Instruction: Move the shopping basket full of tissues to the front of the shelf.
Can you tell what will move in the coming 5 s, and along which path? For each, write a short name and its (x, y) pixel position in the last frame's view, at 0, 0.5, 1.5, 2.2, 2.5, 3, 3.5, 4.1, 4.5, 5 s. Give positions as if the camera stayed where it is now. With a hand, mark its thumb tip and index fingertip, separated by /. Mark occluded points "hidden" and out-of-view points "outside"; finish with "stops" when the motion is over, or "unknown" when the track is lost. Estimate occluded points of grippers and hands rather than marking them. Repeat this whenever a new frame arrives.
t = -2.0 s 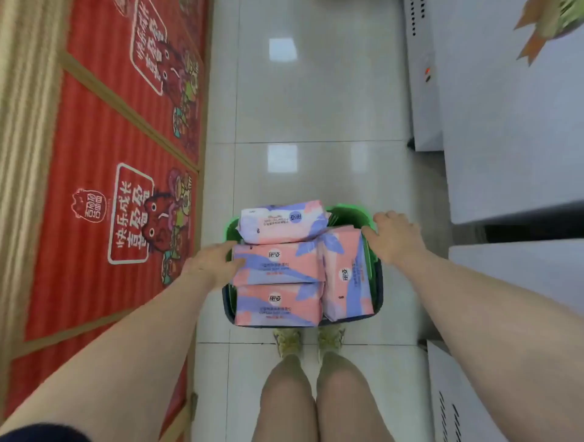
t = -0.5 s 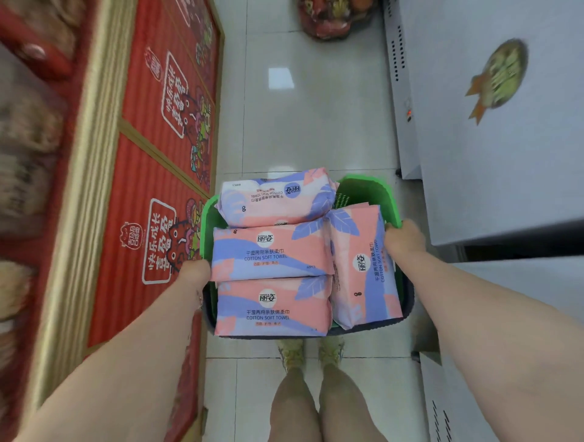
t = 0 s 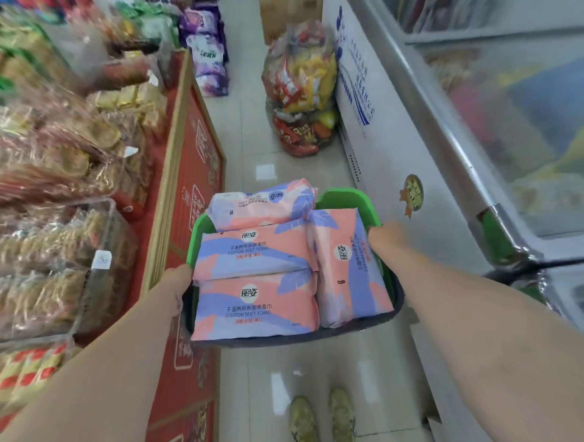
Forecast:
green shopping basket: (292, 266) (272, 195) (242, 45) outside outside outside outside outside outside outside
pink and blue tissue pack: (262, 205) (239, 111) outside outside outside outside outside outside outside outside
pink and blue tissue pack: (255, 250) (228, 155) (212, 8) outside outside outside outside outside outside outside
pink and blue tissue pack: (255, 305) (227, 211) (210, 30) outside outside outside outside outside outside outside
pink and blue tissue pack: (349, 266) (334, 177) (282, 19) outside outside outside outside outside outside outside
left hand: (185, 276)/(193, 279) (154, 190)/(163, 192) (164, 34)/(175, 36) outside outside outside outside outside outside outside
right hand: (375, 232)/(374, 237) (368, 149)/(367, 152) (308, 10)/(308, 12) outside outside outside outside outside outside outside

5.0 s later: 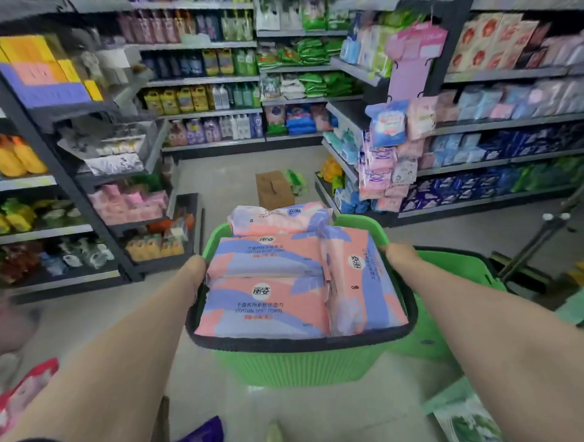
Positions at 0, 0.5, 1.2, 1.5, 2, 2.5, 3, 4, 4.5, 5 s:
green shopping basket: (301, 299) (303, 208) (327, 163) (339, 162) (362, 166) (366, 166) (345, 168) (328, 167) (315, 177) (308, 198)
pink and blue tissue pack: (280, 219) (296, 155) (332, 136) (355, 142) (388, 158) (401, 169) (376, 182) (348, 183) (330, 193) (321, 214)
pink and blue tissue pack: (266, 256) (284, 177) (319, 145) (337, 146) (365, 153) (376, 154) (360, 159) (343, 160) (329, 171) (321, 193)
pink and blue tissue pack: (263, 308) (276, 214) (306, 167) (319, 162) (344, 162) (355, 157) (345, 156) (337, 155) (324, 165) (317, 187)
pink and blue tissue pack: (362, 280) (339, 191) (346, 152) (349, 150) (364, 152) (359, 149) (330, 152) (311, 151) (301, 163) (296, 186)
left hand: (204, 265)/(212, 273) (244, 179)/(247, 178) (298, 139)/(299, 143) (321, 139)/(321, 139) (361, 145)/(356, 148) (387, 149)/(377, 153) (383, 160)/(372, 161) (371, 167)/(365, 180) (354, 177)/(347, 185) (346, 199)/(341, 207)
right hand: (383, 249)/(381, 258) (361, 185)/(359, 191) (371, 163)/(364, 164) (377, 170)/(379, 177) (392, 182)/(396, 188) (385, 184)/(374, 194) (333, 188)/(324, 195) (299, 172)/(297, 175) (287, 184)/(284, 189) (284, 204)/(280, 208)

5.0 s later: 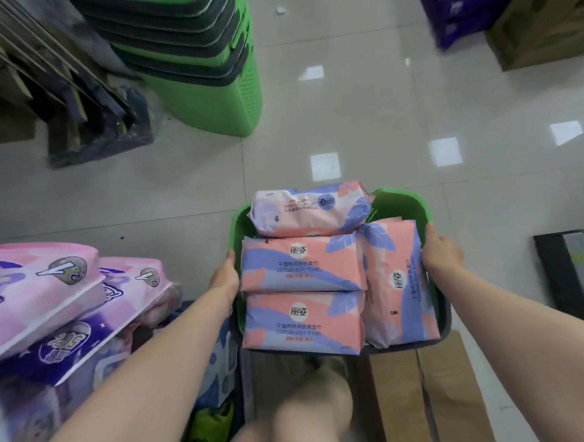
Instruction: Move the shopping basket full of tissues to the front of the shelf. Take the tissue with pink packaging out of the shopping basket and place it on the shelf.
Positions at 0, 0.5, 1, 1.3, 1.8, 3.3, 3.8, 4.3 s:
green shopping basket: (339, 275) (340, 283) (338, 282) (331, 291) stops
pink and blue tissue pack: (310, 210) (318, 233) (319, 237) (319, 237) (319, 235) outside outside hidden
pink and blue tissue pack: (302, 263) (312, 276) stops
pink and blue tissue pack: (303, 322) (313, 323) (315, 318) stops
pink and blue tissue pack: (398, 283) (388, 292) (383, 295) stops
left hand: (226, 246)/(240, 266) (253, 261)/(264, 275) (261, 258)/(257, 267) (283, 226)/(275, 232) (284, 225)/(283, 235) outside unknown
right hand: (429, 226)/(428, 246) (409, 244)/(412, 260) (400, 245)/(414, 258) (350, 229)/(360, 218) (343, 222)/(356, 218) outside outside unknown

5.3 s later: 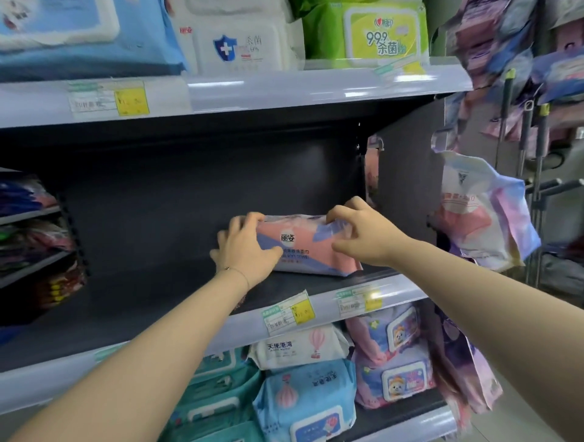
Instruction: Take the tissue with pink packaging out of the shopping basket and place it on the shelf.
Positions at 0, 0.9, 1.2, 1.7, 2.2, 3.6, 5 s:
pink and blue tissue pack: (301, 244) (257, 236) (253, 238) (253, 238) (253, 238) (253, 238) hidden
pink and blue tissue pack: outside outside outside outside outside (538, 392) (241, 249)
left hand: (277, 246)/(266, 218) (255, 251)/(251, 232) (314, 258)/(307, 254) (545, 378)/(534, 355) outside (466, 412)/(467, 334) (220, 261)/(229, 249)
right hand: (336, 240)/(325, 223) (301, 244)/(297, 240) (336, 251)/(343, 252) (568, 381)/(560, 360) outside outside (266, 250)/(267, 249)

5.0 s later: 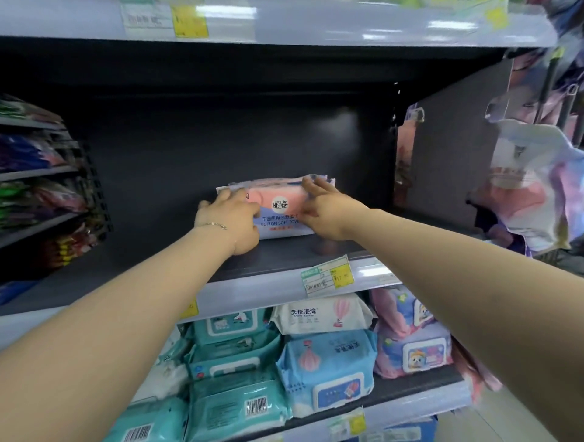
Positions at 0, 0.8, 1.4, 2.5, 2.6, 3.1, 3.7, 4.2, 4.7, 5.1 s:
pink and blue tissue pack: (276, 210) (305, 219) (305, 219) (305, 219) (305, 219) (305, 219) hidden hidden hidden hidden
pink and blue tissue pack: outside outside outside outside outside outside (315, 214) (283, 222) (287, 227) (287, 227)
left hand: (253, 222)/(260, 211) (436, 285)/(429, 277) outside outside outside (458, 344)/(511, 269) (248, 266)/(278, 200) (247, 236)/(253, 213) (299, 244)/(300, 229) (481, 332)/(467, 308)
right hand: (300, 214)/(298, 214) (484, 290)/(492, 285) outside outside outside outside/(565, 255) (342, 251)/(329, 203) (313, 238)/(294, 217) (355, 245)/(344, 221) (531, 328)/(523, 296)

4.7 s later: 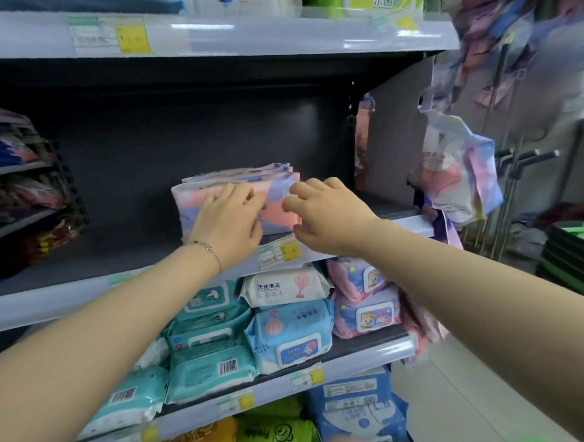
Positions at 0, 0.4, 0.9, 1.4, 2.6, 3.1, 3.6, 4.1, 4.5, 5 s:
pink and blue tissue pack: outside outside outside outside (548, 358) (399, 231) (236, 148) (224, 147) (229, 153) (229, 153)
left hand: (251, 225)/(252, 213) (400, 289)/(394, 272) outside outside (482, 351)/(445, 314) (346, 248)/(321, 208) (183, 157)/(161, 162) (194, 171)/(180, 153) (296, 222)/(291, 203) (512, 392)/(501, 368)
right hand: (296, 224)/(288, 204) (438, 283)/(436, 259) outside outside (572, 300)/(581, 307) (448, 181)/(438, 199) (280, 160)/(311, 137) (273, 179)/(268, 165) (344, 215)/(347, 205) (535, 392)/(525, 375)

